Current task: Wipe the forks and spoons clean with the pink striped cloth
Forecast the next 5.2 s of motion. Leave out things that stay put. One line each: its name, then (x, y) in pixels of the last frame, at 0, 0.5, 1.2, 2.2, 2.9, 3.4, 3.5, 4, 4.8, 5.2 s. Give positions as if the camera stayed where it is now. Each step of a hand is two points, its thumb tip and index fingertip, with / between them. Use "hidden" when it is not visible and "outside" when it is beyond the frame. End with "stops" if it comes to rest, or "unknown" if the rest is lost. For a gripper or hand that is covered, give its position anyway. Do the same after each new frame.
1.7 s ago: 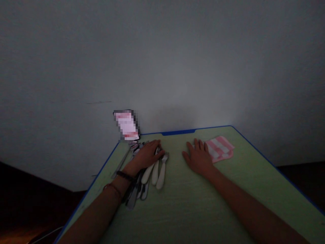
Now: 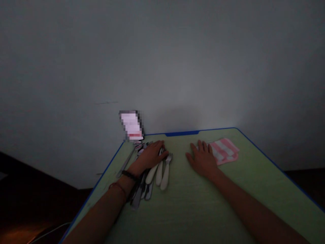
small fork with cream handle: (153, 170) (153, 170) (153, 170) (153, 170) (153, 170) (151, 167) (151, 167) (148, 158) hidden hidden
left hand: (168, 152)/(166, 150) (167, 152)/(166, 149) (167, 152)/(166, 150) (168, 152)/(166, 149) (166, 152)/(166, 147) (161, 147)/(161, 149) (161, 147)/(160, 150) (157, 133)/(159, 143) (173, 142)/(181, 139) (173, 143)/(173, 145)

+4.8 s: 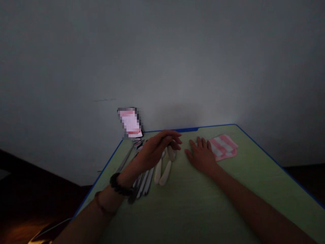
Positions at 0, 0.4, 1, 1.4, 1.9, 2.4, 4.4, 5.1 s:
pink and white striped cloth: (222, 147) (222, 147) (222, 147) (222, 147) (222, 147) (212, 144) (197, 144) (204, 139)
small fork with cream handle: hidden hidden (168, 157) (173, 157) (174, 151) (174, 147) (189, 147) (188, 148)
left hand: (171, 139)/(180, 136) (171, 140)/(172, 142) (183, 154)/(174, 164) (186, 154)/(180, 162) (184, 161)/(184, 151) (183, 156)/(181, 145) (191, 161)/(192, 164) (190, 157)/(187, 162)

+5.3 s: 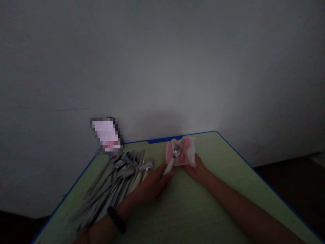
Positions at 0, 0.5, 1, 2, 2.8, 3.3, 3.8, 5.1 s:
pink and white striped cloth: (181, 152) (176, 155) (179, 152) (183, 154) (177, 159) (176, 159) (175, 158) (177, 156)
small fork with cream handle: (171, 162) (174, 169) (176, 163) (176, 158) (176, 174) (178, 175) (177, 174) (176, 172)
left hand: (172, 172)/(170, 177) (178, 181)/(177, 182) (172, 176)/(175, 185) (172, 172)/(174, 180) (178, 182)/(173, 193) (179, 186)/(172, 193) (177, 184)/(172, 193) (177, 184)/(176, 188)
right hand: (185, 149)/(181, 144) (182, 150)/(177, 153) (186, 148)/(184, 152) (189, 149)/(181, 147) (179, 154)/(177, 155) (181, 151)/(178, 158) (180, 152)/(176, 155) (180, 153)/(178, 151)

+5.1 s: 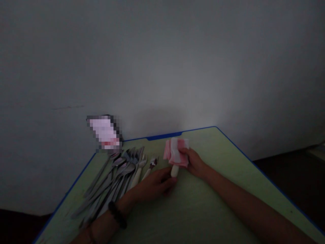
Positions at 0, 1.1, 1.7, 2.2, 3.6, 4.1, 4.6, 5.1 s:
pink and white striped cloth: (176, 152) (178, 146) (179, 147) (178, 147) (176, 147) (174, 149) (176, 145) (173, 149)
small fork with cream handle: (176, 167) (178, 162) (178, 161) (178, 164) (175, 163) (176, 166) stops
left hand: (177, 179)/(176, 183) (176, 174)/(178, 179) (177, 175)/(173, 186) (176, 176)/(172, 190) (176, 173)/(174, 181) (177, 178)/(176, 183) (177, 177)/(174, 185) (177, 178)/(174, 187)
right hand: (179, 148)/(177, 146) (185, 141)/(180, 143) (187, 140)/(180, 142) (186, 142)/(179, 143) (183, 146)/(180, 143) (178, 151)/(176, 148) (183, 142)/(179, 143) (178, 149)/(175, 152)

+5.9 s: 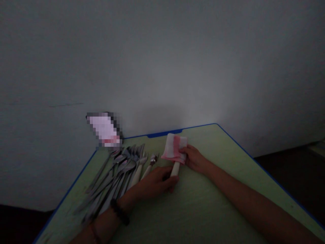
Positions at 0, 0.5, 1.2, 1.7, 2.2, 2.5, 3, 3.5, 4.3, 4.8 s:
pink and white striped cloth: (175, 148) (178, 141) (176, 143) (175, 143) (176, 143) (175, 149) (176, 143) (173, 146) (172, 144) (170, 148)
left hand: (178, 178)/(175, 185) (178, 177)/(174, 184) (178, 174)/(171, 192) (178, 180)/(173, 189) (178, 177)/(176, 183) (179, 180)/(178, 182) (178, 180)/(178, 182) (178, 181)/(177, 182) (178, 183)/(177, 184) (182, 179)/(178, 180)
right hand: (179, 151)/(177, 148) (182, 141)/(179, 144) (180, 144)/(177, 145) (179, 144)/(177, 145) (183, 140)/(178, 142) (180, 151)/(180, 148) (185, 138)/(179, 139) (178, 148)/(176, 145) stops

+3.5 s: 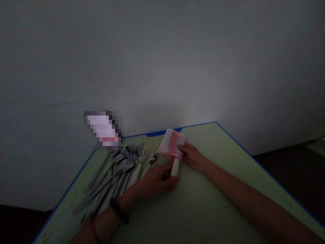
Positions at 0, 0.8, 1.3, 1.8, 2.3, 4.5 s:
pink and white striped cloth: (172, 144) (171, 142) (169, 146) (174, 134) (172, 137) (172, 131)
small fork with cream handle: (176, 163) (176, 162) (179, 163) (178, 151) (169, 152) (175, 150)
left hand: (177, 179)/(176, 181) (177, 181)/(176, 182) (181, 177)/(178, 178) (180, 164)/(177, 166) (172, 152)/(173, 157) (173, 153)/(175, 154)
right hand: (177, 147)/(175, 144) (177, 148)/(175, 144) (176, 148)/(173, 143) (179, 140)/(179, 138) (176, 142)/(176, 136) (178, 134)/(174, 136)

